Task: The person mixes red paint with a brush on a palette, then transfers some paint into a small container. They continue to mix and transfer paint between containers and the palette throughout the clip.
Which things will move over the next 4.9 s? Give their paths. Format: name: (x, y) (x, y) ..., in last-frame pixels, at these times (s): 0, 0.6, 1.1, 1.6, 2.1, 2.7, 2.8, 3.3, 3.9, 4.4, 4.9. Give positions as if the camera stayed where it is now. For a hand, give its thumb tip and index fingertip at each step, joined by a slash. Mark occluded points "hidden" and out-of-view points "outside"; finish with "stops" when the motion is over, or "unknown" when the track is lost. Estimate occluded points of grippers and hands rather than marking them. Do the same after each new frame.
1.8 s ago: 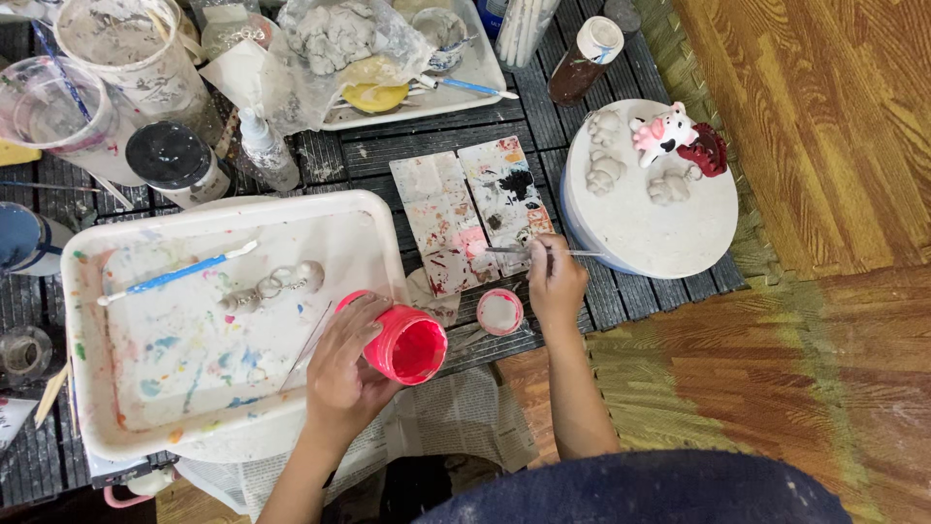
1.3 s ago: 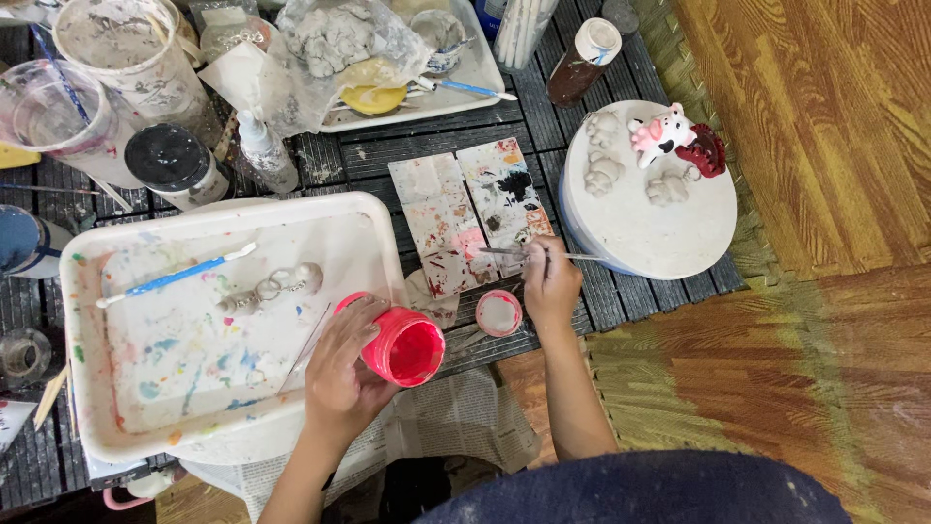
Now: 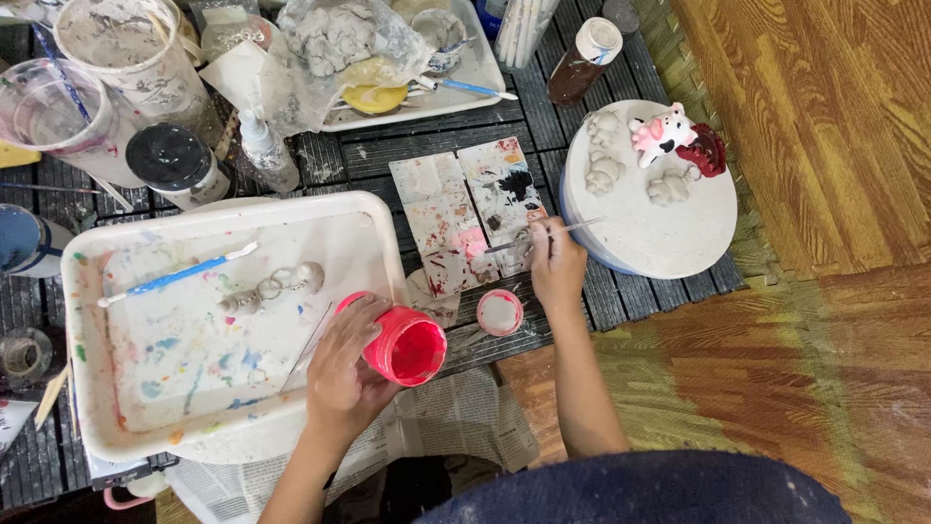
bright pink paint jar: (396, 341) (395, 342) (391, 342) (395, 340) (393, 342) (396, 341) (396, 341) (395, 341) (393, 340) (441, 326) (516, 327)
white lid with pink inside: (499, 311) (499, 311) (499, 311) (499, 311) (499, 311) (499, 311) (499, 311) (499, 311) (499, 311) (511, 314) (561, 329)
thin grey paintbrush: (541, 236) (547, 238) (543, 260) (537, 249) (543, 236) (541, 254) (543, 256) (550, 234) (564, 292) (558, 306) (590, 281)
left hand: (420, 364)/(379, 323) (421, 363)/(379, 326) (420, 361)/(376, 325) (418, 361)/(378, 323) (419, 361)/(377, 324) (419, 364)/(379, 325) (420, 363)/(378, 326) (417, 362)/(377, 324) (422, 362)/(375, 319) (440, 349)/(441, 298) (511, 358)/(524, 288)
right hand: (536, 224)/(532, 230) (557, 224)/(543, 234) (539, 249)/(531, 251) (536, 240)/(531, 243) (543, 225)/(535, 231) (546, 245)/(538, 246) (547, 248)/(539, 248) (547, 226)/(543, 230) (582, 286)/(554, 288) (494, 334)/(542, 316) (539, 345)/(577, 322)

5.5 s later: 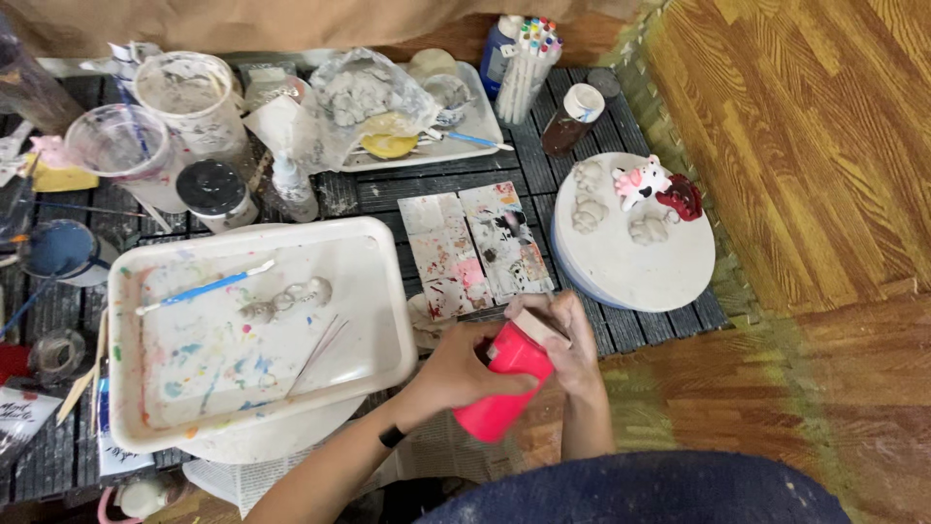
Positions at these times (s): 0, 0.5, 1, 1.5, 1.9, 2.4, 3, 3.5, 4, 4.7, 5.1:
bright pink paint jar: (502, 381) (446, 332) (343, 319) (251, 340) outside outside outside hidden hidden hidden hidden
white lid with pink inside: (540, 329) (496, 318) (352, 283) (247, 317) outside outside outside hidden hidden hidden hidden
red paint jar: (12, 362) (12, 362) (12, 362) (12, 362) (12, 362) (26, 378) (336, 333) (469, 353) (449, 376) (388, 377) (367, 368)
white lid with red inside: hidden outside outside outside outside outside (272, 317) (492, 332) (492, 326) (469, 340) (450, 351)
thin grey paintbrush: (543, 298) (517, 293) (425, 204) (345, 187) (114, 253) outside (247, 188) (458, 288) (573, 343) (526, 327) (567, 369)
left hand: (524, 387)/(516, 352) (497, 348)/(476, 273) (409, 330)/(360, 250) (363, 337)/(277, 268) outside outside (306, 414)/(293, 323) (457, 412)/(453, 340) (450, 397)/(459, 364) (412, 425)/(393, 350) (386, 367)/(346, 317)
right hand: (546, 338)/(554, 322) (498, 289)/(531, 299) (375, 283)/(417, 245) (296, 281)/(336, 252) (95, 326)/(60, 274) outside (284, 366)/(268, 284) (492, 365)/(498, 314) (507, 371)/(506, 364) (466, 364)/(504, 335) (587, 381)/(563, 349)

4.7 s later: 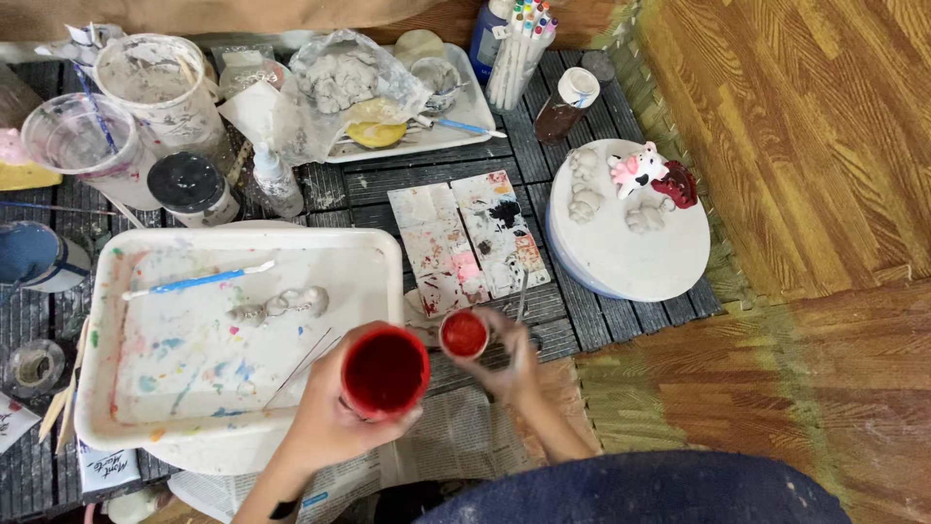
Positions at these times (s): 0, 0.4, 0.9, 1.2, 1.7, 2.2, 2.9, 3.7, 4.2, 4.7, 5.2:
red paint jar: (384, 373) (360, 364) (378, 362) (382, 361) (380, 361) (379, 357) (381, 361) (379, 354) stops
white lid with red inside: (464, 335) (449, 346) stops
thin grey paintbrush: (519, 320) (561, 361) (470, 412) (461, 406) (462, 404) (512, 347) (464, 389) (508, 337) (543, 351) (539, 357) (540, 359)
left hand: (412, 420)/(392, 346) (384, 364)/(344, 314) (394, 362)/(360, 317) (395, 362)/(363, 316) (393, 363)/(363, 316) (403, 366)/(362, 313) (397, 361)/(365, 317) (403, 370)/(359, 312) stops
right hand: (461, 357)/(498, 328) (581, 372)/(558, 342) (511, 426)/(512, 428) (440, 403)/(448, 396) (433, 395)/(443, 386) (541, 343)/(529, 343) (438, 382)/(443, 372) (537, 323)/(530, 326) (569, 346)/(559, 345) (561, 356)/(555, 351) (561, 360)/(555, 355)

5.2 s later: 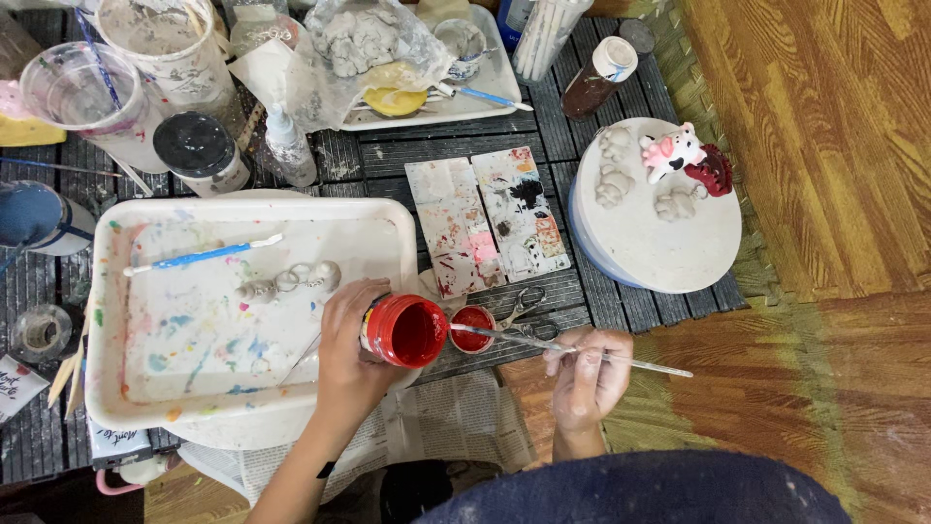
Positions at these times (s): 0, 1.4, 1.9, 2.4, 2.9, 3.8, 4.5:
thin grey paintbrush: (570, 349) (565, 346) (560, 349) (565, 344) (592, 302) (553, 262) (549, 250)
right hand: (593, 352)/(586, 345) (593, 347)/(584, 341) (588, 348)/(577, 341) (594, 342)/(585, 336) (601, 294)/(591, 294) (554, 256)/(551, 256) (549, 241)/(550, 239)

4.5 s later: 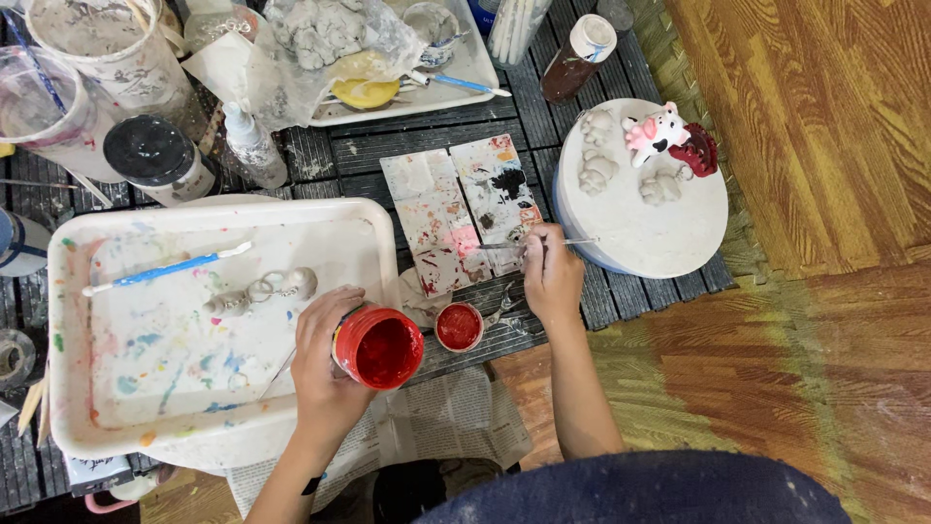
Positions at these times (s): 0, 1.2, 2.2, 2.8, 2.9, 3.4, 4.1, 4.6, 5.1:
right hand: (532, 235)/(532, 233) (538, 224)/(534, 225) (532, 231)/(530, 231) (528, 221)/(525, 222) (530, 216)/(525, 222) (535, 236)/(528, 237) (538, 231)/(531, 232) stops

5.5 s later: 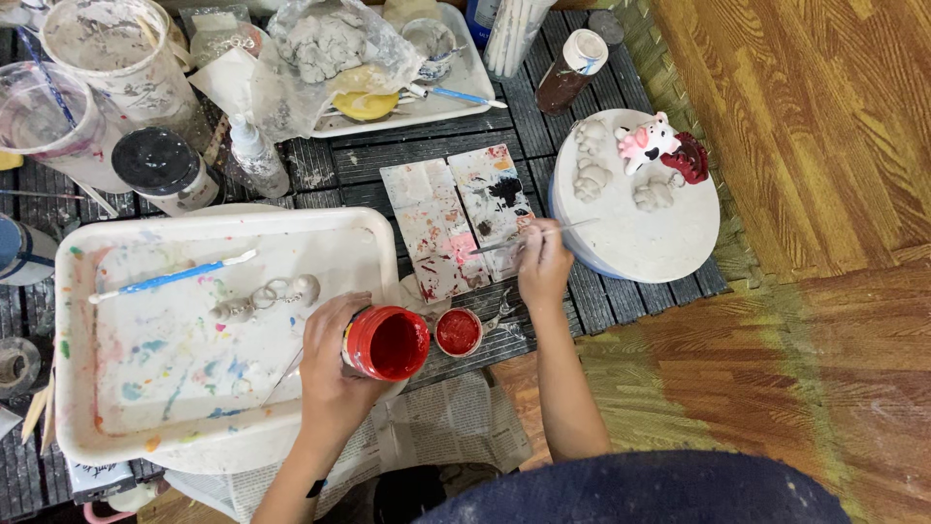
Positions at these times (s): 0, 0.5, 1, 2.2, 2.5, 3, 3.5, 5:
thin grey paintbrush: (529, 237) (528, 239) (525, 242) (533, 245) (534, 260) (530, 257) (535, 239) (533, 236)
right hand: (532, 226)/(527, 229) (531, 227)/(525, 229) (522, 230)/(520, 228) (539, 236)/(528, 240) (535, 253)/(530, 251) (535, 249)/(527, 250) (538, 230)/(532, 234) (539, 226)/(530, 232)

